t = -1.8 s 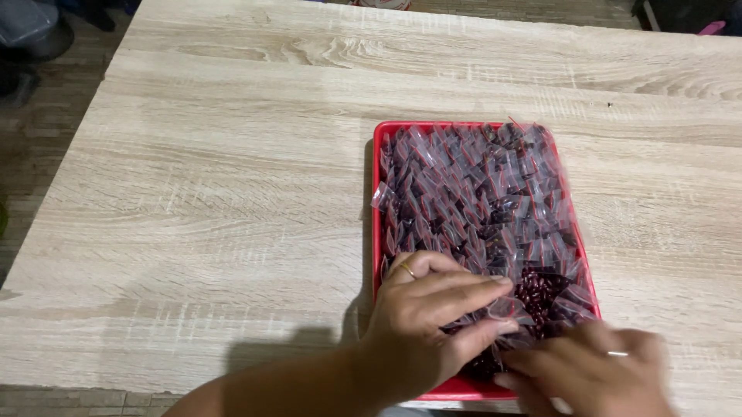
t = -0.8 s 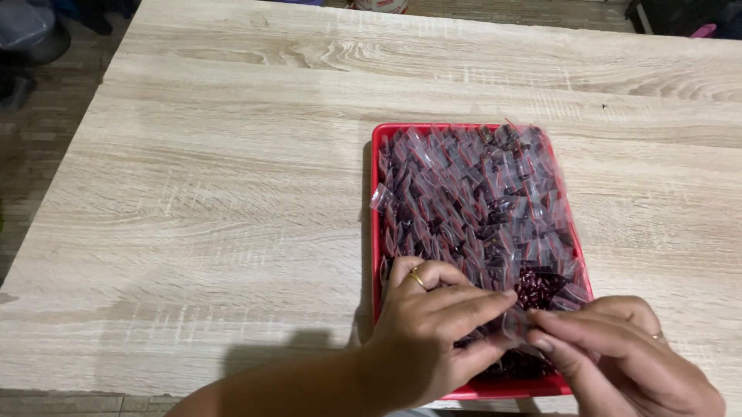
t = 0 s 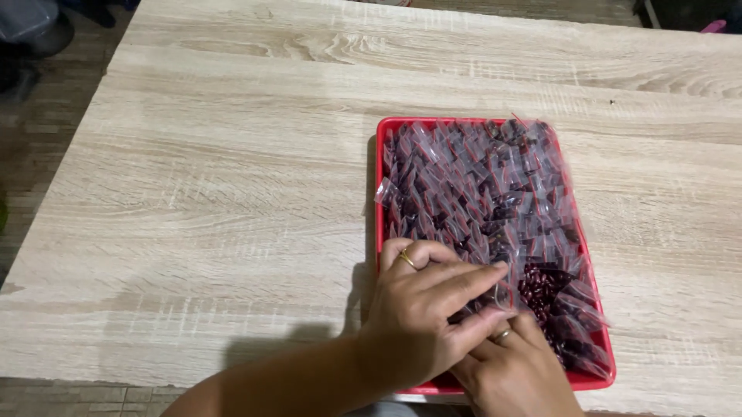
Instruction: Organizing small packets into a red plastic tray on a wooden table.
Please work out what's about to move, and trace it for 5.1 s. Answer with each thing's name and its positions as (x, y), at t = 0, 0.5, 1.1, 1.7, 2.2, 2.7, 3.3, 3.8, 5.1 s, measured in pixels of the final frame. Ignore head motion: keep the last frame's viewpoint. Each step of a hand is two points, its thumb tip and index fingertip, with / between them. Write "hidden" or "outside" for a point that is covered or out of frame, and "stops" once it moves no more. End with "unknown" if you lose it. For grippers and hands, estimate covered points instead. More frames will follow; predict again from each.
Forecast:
small clear zip packet of dark red beans: (503, 297) (508, 305) (508, 315) (647, 325) (586, 347) hidden hidden hidden hidden
small clear zip packet of dark red beans: hidden hidden hidden hidden hidden (547, 326) (518, 382) (524, 367) (503, 317)
left hand: (512, 309)/(501, 269) (507, 310)/(506, 279) (510, 322)/(512, 284) (523, 315)/(514, 281) (521, 309)/(517, 282) (517, 307)/(517, 282) outside/(548, 359) (523, 394)/(536, 347) (506, 311)/(510, 286)
right hand: (455, 368)/(462, 361) (549, 373)/(520, 334) (507, 324)/(514, 315) (732, 386)/(681, 336) (583, 360)/(581, 349) (542, 337)/(543, 308) (553, 401)/(539, 377) (555, 353)/(578, 329) (506, 328)/(523, 329)

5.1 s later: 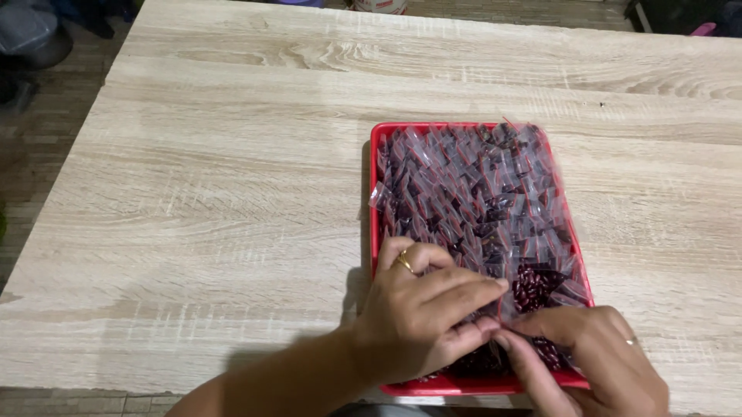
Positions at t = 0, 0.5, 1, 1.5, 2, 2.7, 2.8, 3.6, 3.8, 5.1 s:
small clear zip packet of dark red beans: (495, 316) (490, 323) (594, 356) (576, 348) hidden hidden hidden hidden hidden hidden
small clear zip packet of dark red beans: hidden hidden hidden hidden hidden hidden (562, 270) (508, 312) (504, 311) (607, 332)
left hand: (499, 309)/(501, 285) (505, 309)/(502, 289) (517, 313)/(508, 282) (515, 311)/(509, 279) (511, 309)/(510, 281) (507, 299)/(509, 276) (505, 299)/(507, 276) (519, 325)/(511, 276) (510, 317)/(507, 280) (518, 319)/(507, 278)
right hand: (499, 327)/(515, 328) (488, 324)/(498, 312) (633, 370)/(638, 355) (571, 364)/(588, 336) (539, 356)/(542, 330) (567, 306)/(578, 300) (551, 270)/(559, 267) (522, 330)/(532, 335) (516, 326)/(523, 334) (643, 346)/(640, 343)

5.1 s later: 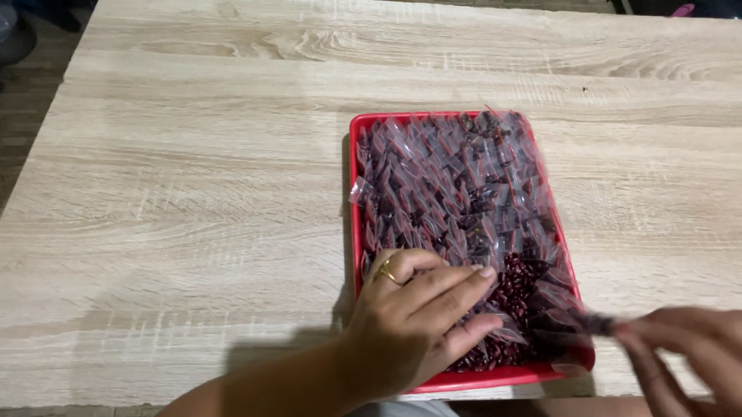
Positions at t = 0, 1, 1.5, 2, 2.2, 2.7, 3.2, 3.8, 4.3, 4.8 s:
small clear zip packet of dark red beans: (591, 323) (560, 336) hidden hidden hidden hidden hidden hidden hidden hidden
small clear zip packet of dark red beans: hidden hidden (499, 276) (507, 283) (492, 306) (491, 309) (553, 311) (544, 323) (538, 318) hidden
left hand: (502, 315)/(489, 275) (498, 306)/(491, 272) (489, 299)/(487, 267) (497, 308)/(489, 262) (500, 315)/(494, 273) (496, 314)/(492, 284) (509, 323)/(498, 284) (504, 312)/(494, 278) (501, 305)/(494, 279) (498, 301)/(497, 275)
right hand: (627, 335)/(624, 333) (557, 356)/(567, 348) (499, 282)/(512, 282) (524, 296)/(527, 296) (503, 322)/(511, 320) (492, 330)/(505, 314) (564, 327)/(568, 321) (545, 334)/(551, 343) (545, 334)/(557, 327) (520, 290)/(536, 278)

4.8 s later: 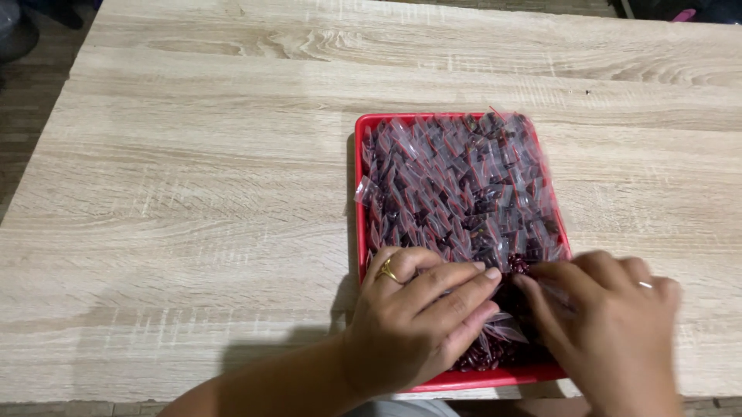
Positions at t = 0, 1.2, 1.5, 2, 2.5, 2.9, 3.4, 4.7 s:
small clear zip packet of dark red beans: (524, 276) (492, 307) (486, 311) (554, 338) (545, 330) hidden hidden hidden
small clear zip packet of dark red beans: hidden hidden hidden hidden hidden hidden (495, 240) (488, 303)
left hand: (499, 299)/(499, 274) (491, 309)/(494, 279) (485, 312)/(497, 284) (505, 307)/(496, 273) (503, 303)/(496, 271) (499, 297)/(496, 270) (489, 288)/(490, 262) (487, 302)/(494, 269)
right hand: (520, 290)/(536, 277) (486, 322)/(498, 302) (489, 315)/(491, 305) (568, 338)/(567, 334) (546, 354)/(572, 364) (542, 301)/(574, 307) (501, 252)/(512, 256) (499, 308)/(496, 289)

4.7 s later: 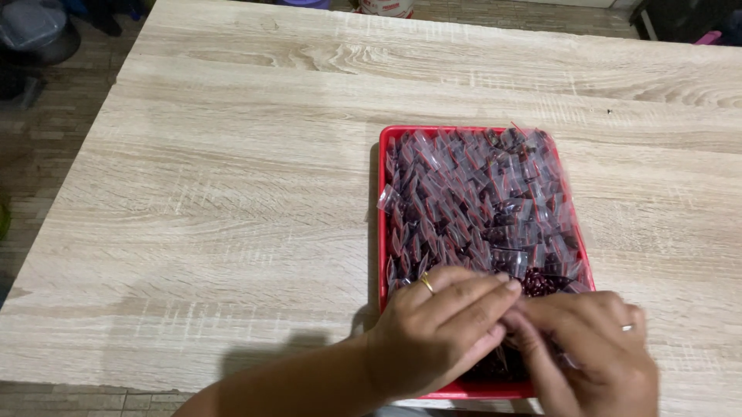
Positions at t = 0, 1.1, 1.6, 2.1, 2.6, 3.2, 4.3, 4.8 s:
small clear zip packet of dark red beans: (508, 316) (561, 291) hidden hidden hidden hidden hidden hidden
small clear zip packet of dark red beans: hidden (516, 265) (521, 266) (534, 288) (521, 322) (580, 294) hidden hidden
small clear zip packet of dark red beans: hidden hidden hidden hidden hidden hidden (540, 265) (515, 313)
left hand: (507, 316)/(516, 283) (512, 298)/(511, 275) (512, 298)/(513, 275) (520, 315)/(511, 271) (513, 324)/(515, 289) (527, 319)/(519, 283) (513, 305)/(513, 275) (520, 317)/(517, 283)
right hand: (518, 322)/(516, 303) (556, 283)/(568, 287) (522, 281)/(543, 278) (538, 308)/(543, 306) (514, 337)/(531, 319) (601, 298)/(604, 302) (555, 274)/(562, 275) (524, 327)/(525, 320)

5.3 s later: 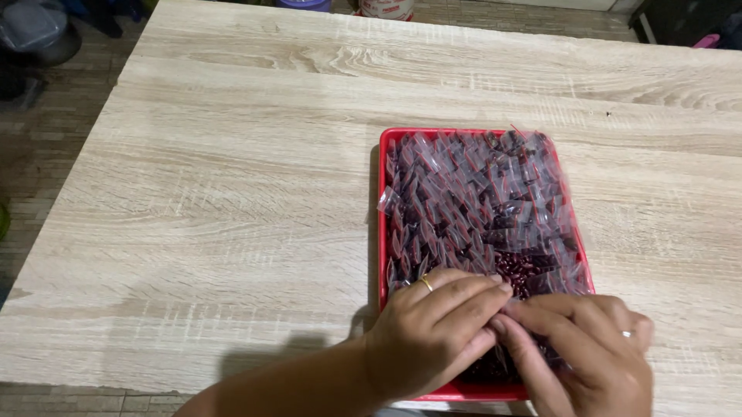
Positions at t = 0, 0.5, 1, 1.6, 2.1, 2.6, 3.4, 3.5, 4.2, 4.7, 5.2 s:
small clear zip packet of dark red beans: (503, 313) (521, 309) (492, 290) (497, 303) (500, 309) (503, 313) (553, 270) (543, 267) hidden hidden hidden
small clear zip packet of dark red beans: hidden hidden hidden hidden hidden hidden hidden hidden hidden (363, 289) (420, 344)
left hand: (499, 319)/(508, 289) (515, 321)/(516, 281) (507, 300)/(497, 260) (502, 310)/(502, 270) (497, 320)/(509, 274) (500, 327)/(507, 274) (510, 308)/(512, 276) (509, 305)/(511, 274) (442, 309)/(438, 283) (369, 334)/(345, 294) (423, 351)/(417, 310)
right hand: (499, 326)/(504, 308) (527, 321)/(522, 308) (451, 375)/(465, 359) (519, 354)/(501, 344) (518, 329)/(509, 303) (503, 325)/(509, 308) (569, 269)/(564, 256) (556, 268)/(562, 263) (450, 251)/(464, 260) (373, 295)/(384, 294) (427, 354)/(434, 346)

